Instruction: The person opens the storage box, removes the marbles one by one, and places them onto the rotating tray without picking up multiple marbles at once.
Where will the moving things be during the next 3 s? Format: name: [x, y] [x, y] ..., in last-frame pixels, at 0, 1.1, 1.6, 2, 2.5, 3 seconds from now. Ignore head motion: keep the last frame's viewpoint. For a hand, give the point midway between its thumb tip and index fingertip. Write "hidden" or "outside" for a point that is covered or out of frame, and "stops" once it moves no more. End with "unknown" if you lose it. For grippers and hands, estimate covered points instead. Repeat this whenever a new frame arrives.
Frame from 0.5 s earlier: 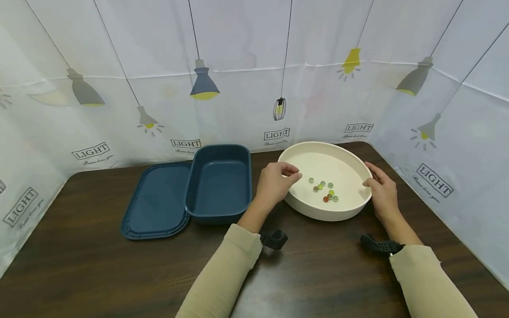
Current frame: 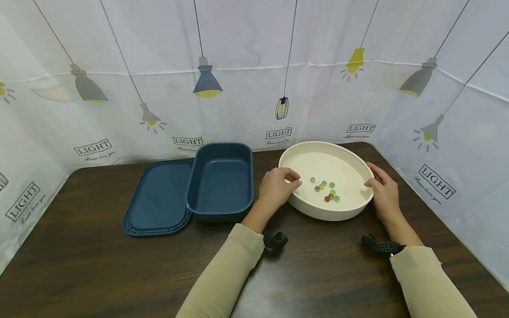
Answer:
clear greenish glass marble: hidden [299, 193] hidden hidden hidden [343, 207]
left hand: [306, 179] [306, 180] [305, 175] [281, 177] [239, 196] unknown

